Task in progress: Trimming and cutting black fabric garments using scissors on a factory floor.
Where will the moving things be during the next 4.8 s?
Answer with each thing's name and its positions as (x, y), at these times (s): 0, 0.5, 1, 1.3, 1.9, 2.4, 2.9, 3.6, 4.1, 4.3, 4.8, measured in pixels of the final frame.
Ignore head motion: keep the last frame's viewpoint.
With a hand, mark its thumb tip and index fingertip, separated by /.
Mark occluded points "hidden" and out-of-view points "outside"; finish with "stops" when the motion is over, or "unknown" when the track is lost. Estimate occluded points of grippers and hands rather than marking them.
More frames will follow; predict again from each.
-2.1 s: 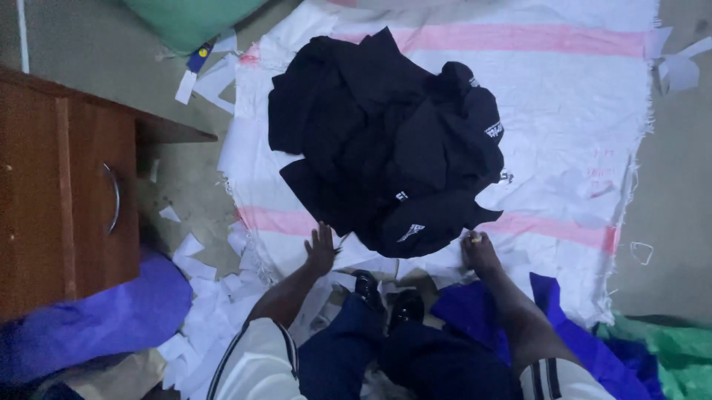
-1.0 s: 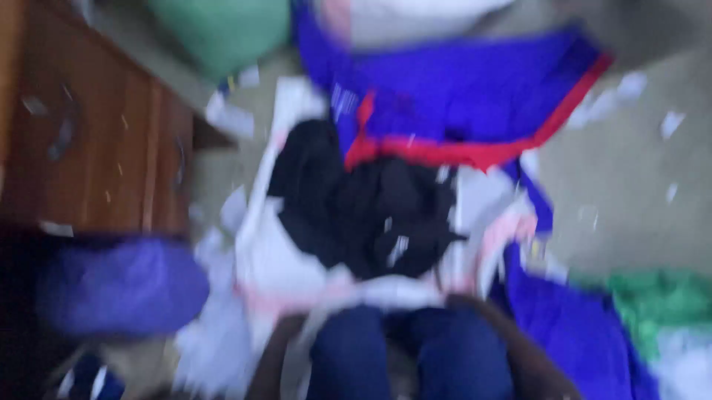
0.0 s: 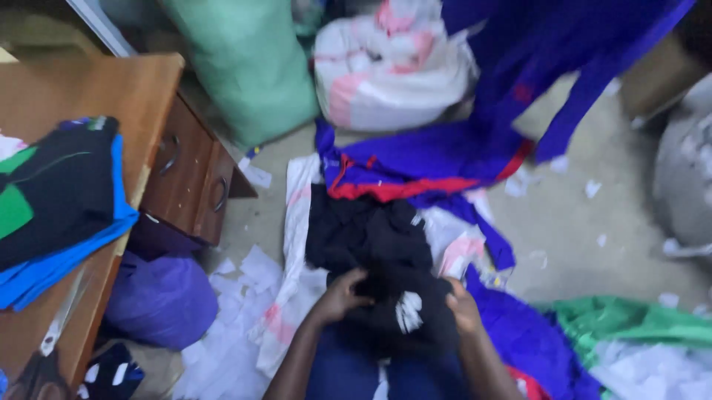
black garment with white Britam logo: (395, 311) (429, 384) (440, 387) (413, 355) (406, 353) (417, 354) (426, 379) (435, 370) (425, 380) (420, 354) (420, 352)
small purple thread snips: hidden hidden (396, 346) (341, 377) (336, 378) (346, 365) (373, 394) outside outside stops
left hand: (370, 305)/(371, 275) (352, 355)/(350, 336) (425, 375)/(417, 353) (382, 378)/(377, 382) (372, 360)/(370, 370) (382, 355)/(374, 363) (418, 377)/(409, 381) outside/(408, 391) outside outside outside
right hand: (446, 297)/(439, 280) (506, 380)/(505, 355) (508, 373)/(513, 359) (515, 341)/(488, 355) (488, 349)/(458, 336) (502, 358)/(483, 327) outside/(453, 346) (517, 370)/(489, 348) (497, 390)/(473, 368) (496, 394)/(468, 373) (491, 393)/(464, 374)

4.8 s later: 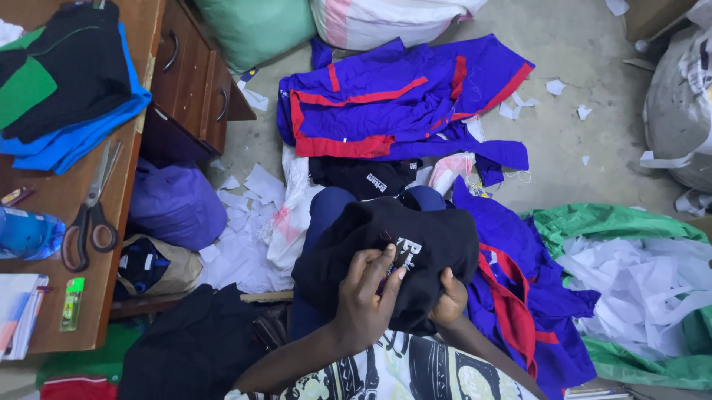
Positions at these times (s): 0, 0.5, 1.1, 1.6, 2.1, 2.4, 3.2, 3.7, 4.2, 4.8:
small purple thread snips: (393, 264) (391, 264) (392, 262) (393, 262) (389, 259) (389, 258) (372, 259) (371, 263) stops
left hand: (400, 272)/(392, 247) (399, 272)/(390, 248) (395, 272)/(390, 248) (395, 271)/(390, 248) (391, 268)/(385, 246) (391, 268)/(389, 245) (376, 271)/(383, 251) (377, 274)/(385, 251) (378, 274)/(387, 251) (382, 264)/(388, 250)
right hand: (448, 271)/(428, 261) (442, 274)/(424, 262) (441, 275)/(421, 262) (437, 278)/(414, 268) (439, 276)/(415, 265) (444, 270)/(420, 263) (448, 249)/(425, 240) (452, 249)/(428, 243) (453, 250)/(429, 243) (452, 251)/(433, 247)

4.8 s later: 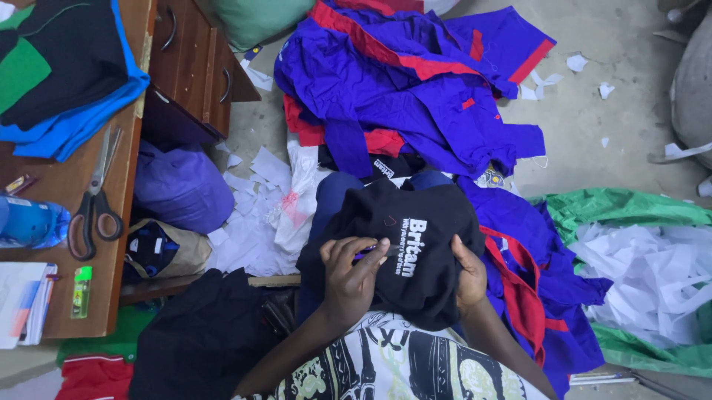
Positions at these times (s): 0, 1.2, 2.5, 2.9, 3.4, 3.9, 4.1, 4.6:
left hand: (385, 252)/(391, 239) (382, 254)/(386, 231) (380, 268)/(388, 245) (380, 267)/(389, 246) (380, 261)/(390, 245) (384, 257)/(389, 237) (384, 264)/(389, 241) (384, 263)/(389, 240)
right hand: (458, 238)/(438, 234) (451, 255)/(428, 252) (462, 234)/(437, 226) (462, 234)/(438, 226) (460, 237)/(438, 229) (440, 263)/(436, 249) (439, 258)/(430, 253) (435, 263)/(426, 250)

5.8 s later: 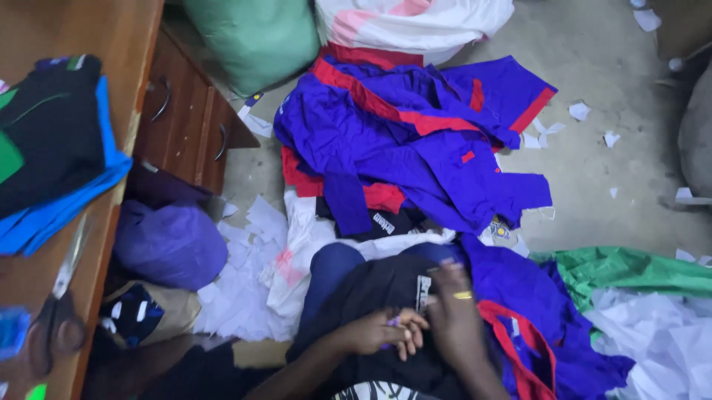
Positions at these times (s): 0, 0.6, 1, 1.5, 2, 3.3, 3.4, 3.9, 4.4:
black garment with white Britam logo: (384, 222) (394, 232) (385, 235) (397, 229) (406, 229) (382, 309) (389, 305) (430, 296) (401, 295)
small purple thread snips: (394, 324) hidden hidden hidden hidden hidden (376, 334) (340, 316) (391, 348)
left hand: (408, 336)/(426, 329) (396, 246)/(407, 242) (381, 219)/(388, 217) (382, 236)/(380, 237) (400, 220)/(398, 219) (377, 325)/(371, 300) (397, 338)/(400, 311) (359, 322)/(348, 274) (399, 352)/(396, 316)
right hand: (435, 305)/(433, 274) (390, 309)/(389, 293) (391, 301)/(390, 283) (391, 286)/(390, 266) (407, 303)/(408, 288) (435, 320)/(419, 301) (434, 331)/(414, 318) (450, 320)/(462, 306) (427, 330)/(435, 315)

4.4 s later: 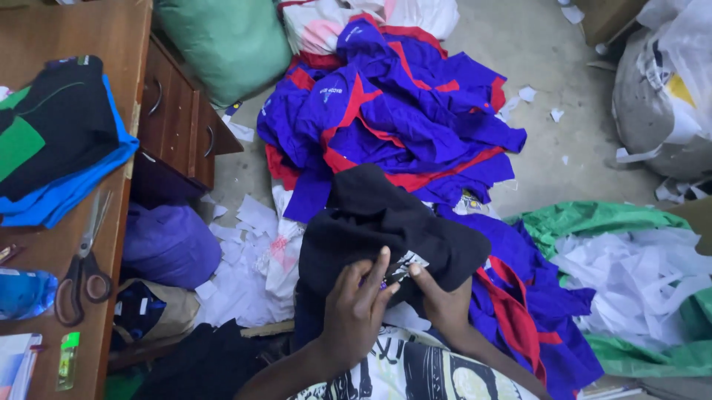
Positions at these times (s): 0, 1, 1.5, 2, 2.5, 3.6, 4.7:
small purple thread snips: (386, 282) (397, 281) (398, 281) (396, 283) (391, 284) hidden (359, 293)
left hand: (393, 288)/(387, 251) (400, 291)/(394, 256) (402, 289)/(396, 255) (395, 294)/(394, 259) (392, 288)/(390, 260) (377, 287)/(382, 262) (387, 293)/(390, 276)
right hand: (416, 270)/(422, 257) (409, 275)/(423, 262) (409, 279)/(425, 261) (408, 279)/(419, 264) (403, 282)/(411, 270) (414, 274)/(414, 253) (407, 271)/(412, 259)

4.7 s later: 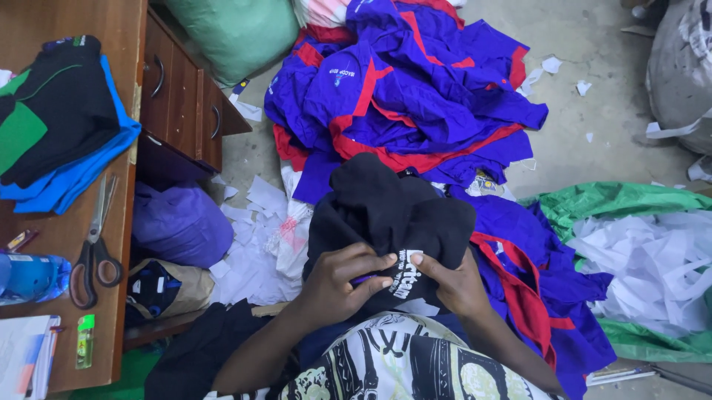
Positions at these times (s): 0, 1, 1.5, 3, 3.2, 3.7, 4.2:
black garment with white Britam logo: (389, 233) (389, 232) (388, 233) (405, 230) stops
left hand: (392, 279)/(395, 262) (386, 276)/(390, 263) (385, 268)/(391, 253) (398, 277)/(403, 254) (397, 276)/(403, 254) (395, 270)/(400, 255) (391, 271)/(396, 246)
right hand: (415, 256)/(419, 243) (420, 262)/(421, 243) (425, 254)/(419, 237) (431, 261)/(429, 244) (430, 261)/(428, 244) (427, 266)/(425, 249) (423, 270)/(421, 252)

